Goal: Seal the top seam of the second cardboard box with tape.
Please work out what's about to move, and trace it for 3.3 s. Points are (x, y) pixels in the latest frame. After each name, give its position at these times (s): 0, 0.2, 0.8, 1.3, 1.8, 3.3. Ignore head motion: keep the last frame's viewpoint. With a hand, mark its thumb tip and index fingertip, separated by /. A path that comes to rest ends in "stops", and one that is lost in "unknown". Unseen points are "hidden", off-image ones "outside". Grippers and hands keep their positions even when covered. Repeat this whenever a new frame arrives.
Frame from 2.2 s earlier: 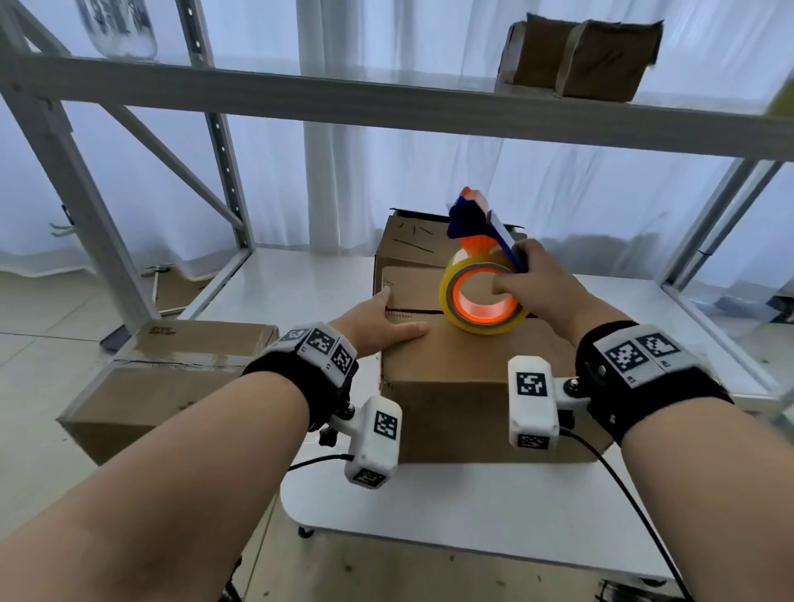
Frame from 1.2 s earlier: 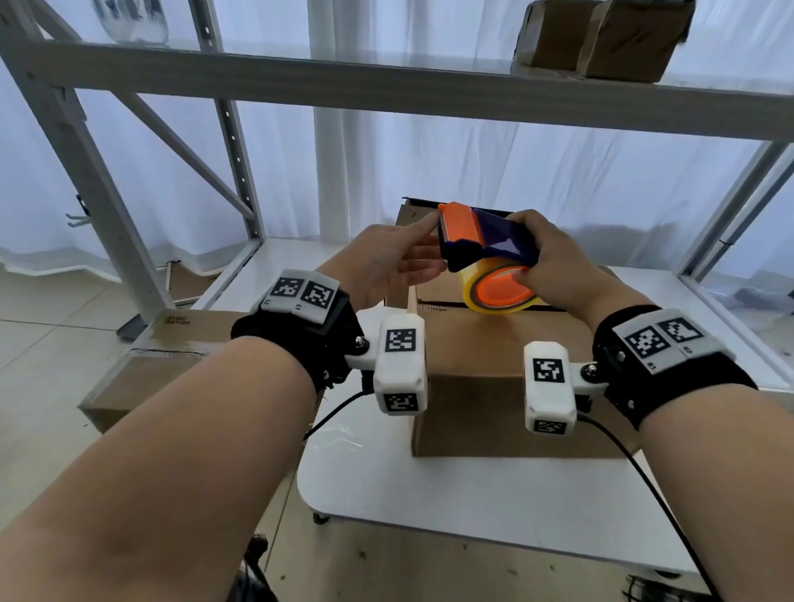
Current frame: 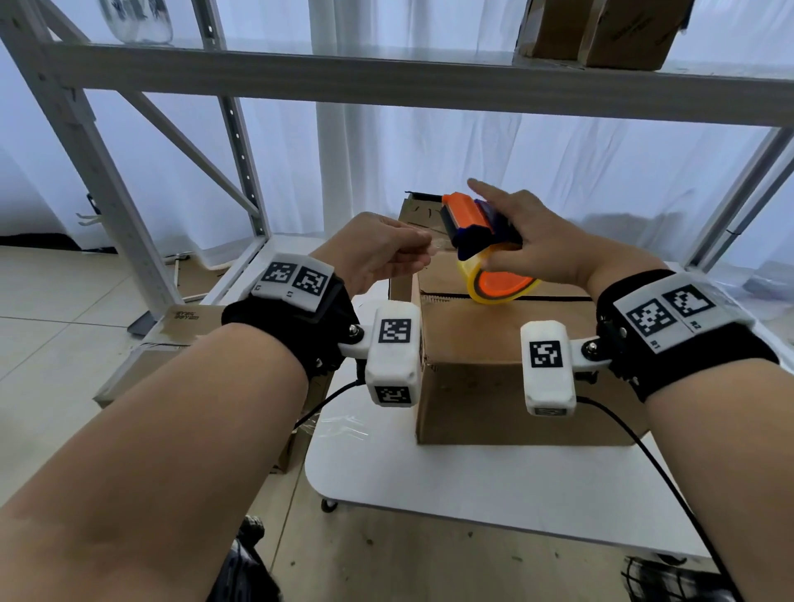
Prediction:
orange and blue tape dispenser: (489, 248) (488, 250) (498, 237) (492, 248) (481, 240) (480, 273)
left hand: (428, 240)/(429, 243) (440, 233)/(436, 243) (383, 233)/(380, 242) (391, 221)/(388, 228) (448, 157)/(445, 168) (467, 154)/(471, 166)
right hand: (472, 261)/(467, 190) (443, 268)/(469, 207) (463, 242)/(480, 181) (463, 270)/(468, 202) (451, 269)/(485, 193) (449, 267)/(450, 216)

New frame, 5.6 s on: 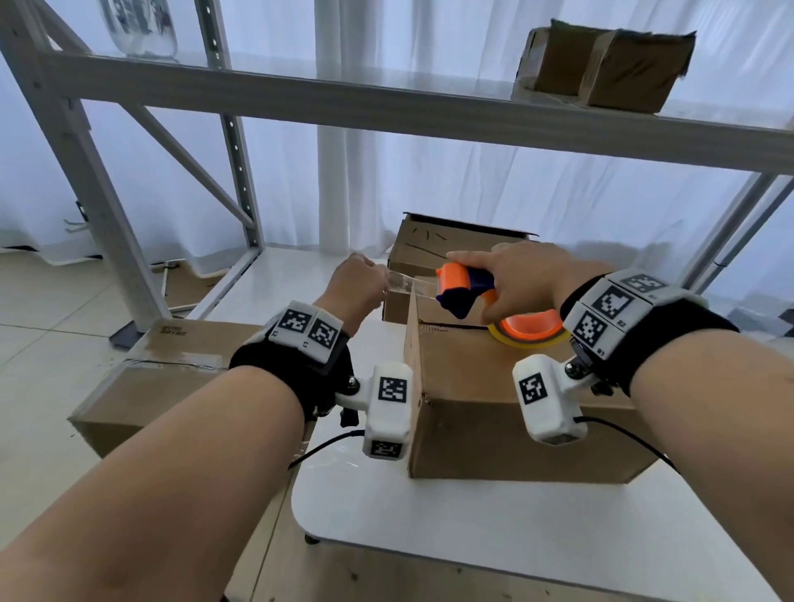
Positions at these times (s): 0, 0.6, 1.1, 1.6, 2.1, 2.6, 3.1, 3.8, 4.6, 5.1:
orange and blue tape dispenser: (499, 302) (486, 301) (500, 294) (485, 307) (482, 310) (482, 312) (482, 312) (475, 311) (516, 323) (513, 325)
large brown cardboard box: (521, 382) (521, 382) (521, 382) (521, 382) (521, 382) (521, 382) (515, 380) (512, 401) stops
left hand: (383, 268)/(390, 279) (355, 276)/(354, 286) (353, 270)/(354, 281) (362, 317)/(365, 332) (391, 328)/(384, 351) (413, 338)/(402, 366) (453, 348)/(428, 308) (427, 336)/(420, 299) (467, 355)/(445, 300) (466, 351)/(442, 296)
right hand: (480, 313)/(448, 249) (466, 321)/(433, 250) (478, 317)/(445, 243) (480, 324)/(437, 270) (477, 328)/(434, 274) (468, 324)/(433, 277) (471, 324)/(431, 274) (469, 324)/(423, 266) (515, 334)/(468, 278) (514, 341)/(467, 285)

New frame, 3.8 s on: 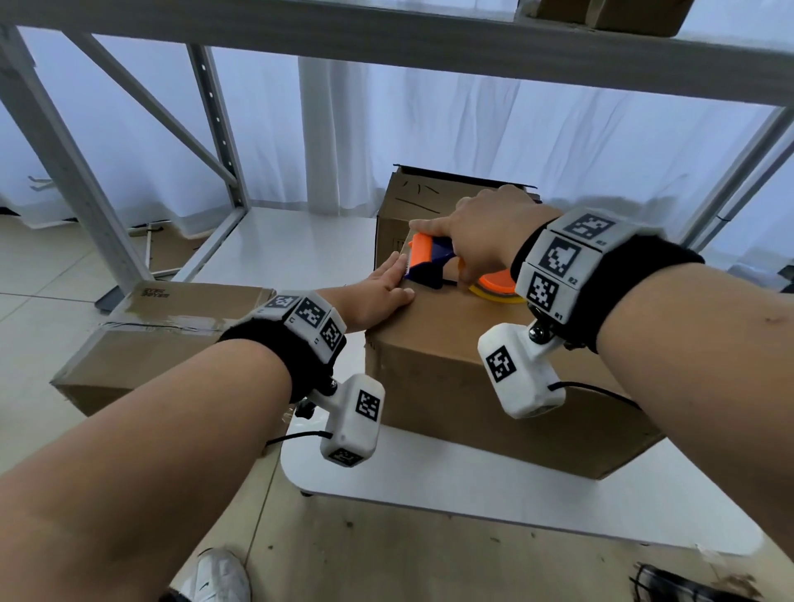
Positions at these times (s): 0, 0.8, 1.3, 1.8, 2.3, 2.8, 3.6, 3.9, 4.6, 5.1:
orange and blue tape dispenser: (465, 264) (508, 277) (505, 279) (503, 282) (499, 280) (516, 274) (483, 276) (492, 277) (566, 273) (570, 288)
left hand: (414, 292)/(408, 254) (456, 311)/(434, 254) (455, 307)/(431, 250) (455, 315)/(431, 255) (447, 315)/(418, 261) (475, 324)/(441, 267) (450, 329)/(413, 270) (452, 322)/(414, 267) (458, 324)/(411, 267) (459, 323)/(411, 265)
right hand: (458, 279)/(410, 217) (507, 288)/(459, 230) (506, 296)/(457, 238) (501, 294)/(458, 243) (495, 293)/(454, 252) (494, 280)/(480, 232) (493, 267)/(490, 244) (505, 250)/(487, 228) (567, 235)/(509, 222) (580, 259)/(527, 228)

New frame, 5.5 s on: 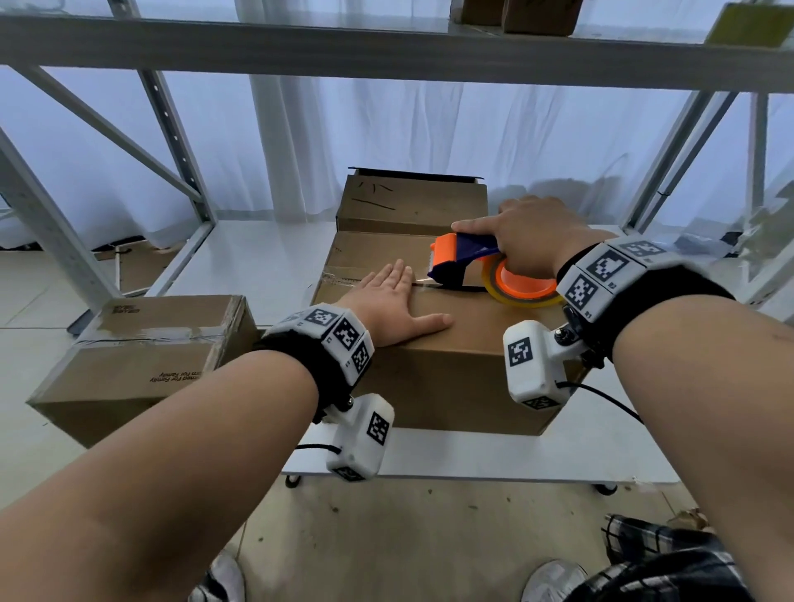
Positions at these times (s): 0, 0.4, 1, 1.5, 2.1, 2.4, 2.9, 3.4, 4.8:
orange and blue tape dispenser: (493, 264) (479, 263) (478, 258) (443, 238) (437, 235) (435, 239) (438, 242) (427, 246) (476, 245)
large brown cardboard box: (438, 333) (433, 331) (429, 328) (402, 304) (396, 300) (386, 305) stops
left hand: (449, 318)/(407, 266) (399, 301)/(350, 255) (425, 311)/(383, 262) (386, 275)/(357, 236) (389, 270)/(369, 231) (387, 277)/(361, 241) (361, 273)/(340, 237) (395, 280)/(363, 240) (438, 290)/(401, 247)
right hand: (495, 236)/(447, 214) (482, 236)/(434, 214) (479, 231)/(437, 205) (442, 211)/(411, 191) (442, 216)/(420, 204) (437, 219)/(405, 196) (437, 216)/(398, 194) (422, 221)/(377, 204) (474, 221)/(432, 204)

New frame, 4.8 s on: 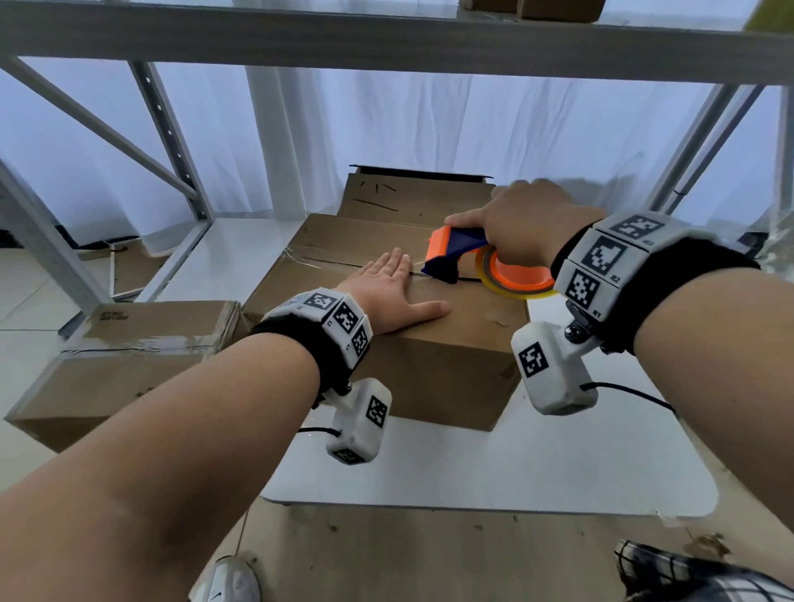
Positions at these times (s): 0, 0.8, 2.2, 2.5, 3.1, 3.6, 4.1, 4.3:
orange and blue tape dispenser: (489, 257) (490, 256) (516, 257) (520, 260) stops
left hand: (446, 306)/(405, 255) (443, 303)/(401, 253) (428, 291)/(384, 247) (429, 293)/(387, 247) (435, 293)/(399, 262) (444, 296)/(402, 253) (407, 288)/(363, 245) (457, 302)/(420, 254)
right hand: (487, 230)/(440, 211) (495, 237)/(448, 203) (522, 247)/(471, 204) (528, 245)/(480, 201) (523, 243)/(477, 204) stops

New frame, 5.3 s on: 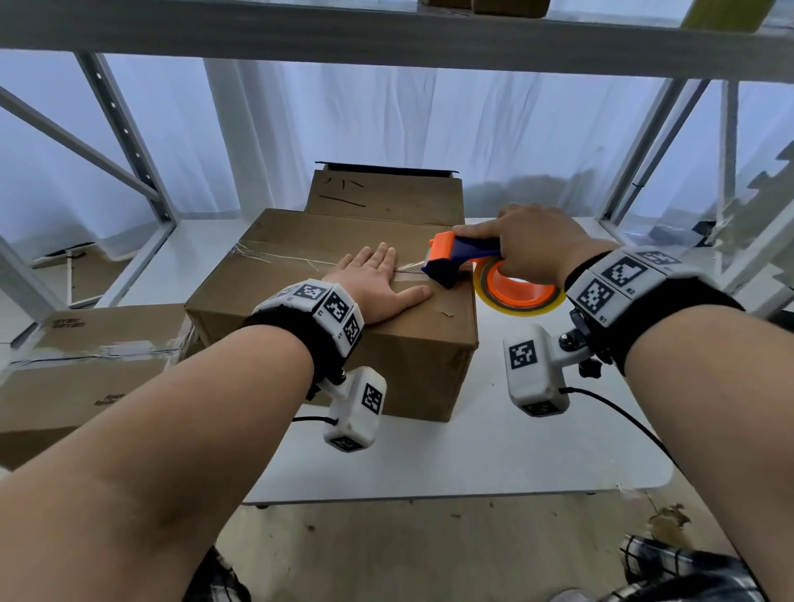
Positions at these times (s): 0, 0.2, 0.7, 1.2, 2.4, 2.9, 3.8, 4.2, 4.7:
orange and blue tape dispenser: (491, 267) (491, 266) (472, 267) (513, 259) (525, 269) (526, 260) (561, 298) (570, 313) (538, 325)
large brown cardboard box: (337, 310) (339, 310) (319, 309) (318, 308) (318, 307) (317, 303) (323, 304) stops
left hand: (428, 290)/(392, 249) (441, 297)/(407, 250) (418, 295)/(381, 249) (437, 300)/(400, 254) (454, 294)/(409, 248) (455, 304)/(416, 247) (455, 300)/(449, 255) (457, 302)/(461, 258) (458, 301)/(462, 259)
right hand: (493, 252)/(448, 221) (492, 252)/(449, 219) (472, 252)/(432, 217) (510, 247)/(464, 215) (526, 250)/(481, 224) (527, 245)/(484, 213) (573, 298)/(540, 256) (580, 319)/(550, 272) (533, 300)/(497, 278)

